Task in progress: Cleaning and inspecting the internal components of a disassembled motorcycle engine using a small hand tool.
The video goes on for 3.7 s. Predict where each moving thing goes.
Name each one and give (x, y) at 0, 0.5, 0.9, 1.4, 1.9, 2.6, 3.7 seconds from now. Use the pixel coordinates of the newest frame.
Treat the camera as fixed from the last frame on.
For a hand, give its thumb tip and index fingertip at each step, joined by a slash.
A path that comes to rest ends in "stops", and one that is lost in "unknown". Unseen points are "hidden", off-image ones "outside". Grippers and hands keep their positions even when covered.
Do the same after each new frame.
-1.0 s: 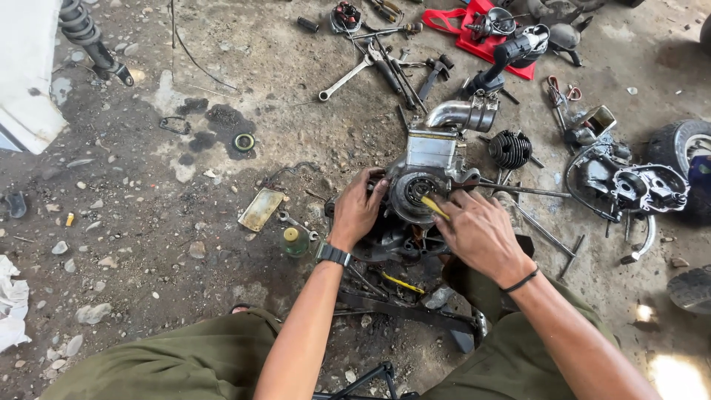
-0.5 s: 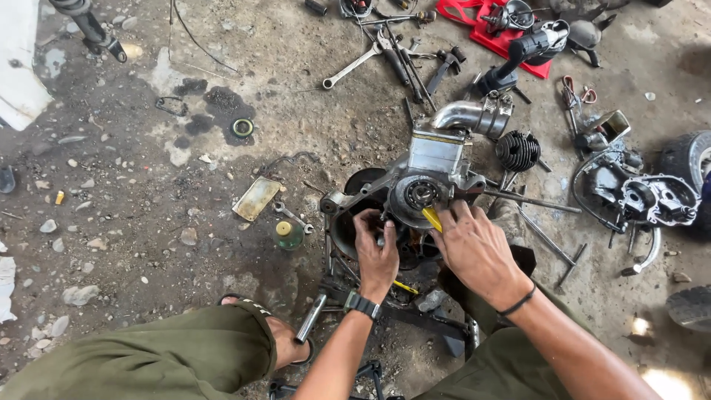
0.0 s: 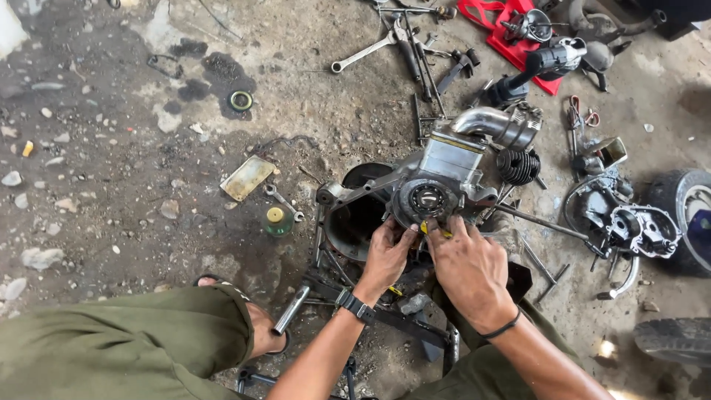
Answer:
small yellow hand tool: (431, 229) (423, 225) (420, 220) stops
left hand: (415, 223)/(419, 221) (410, 213)/(418, 213) (406, 214)/(411, 206) stops
right hand: (432, 241)/(433, 232) (420, 231)/(426, 228) (414, 229)/(427, 231) stops

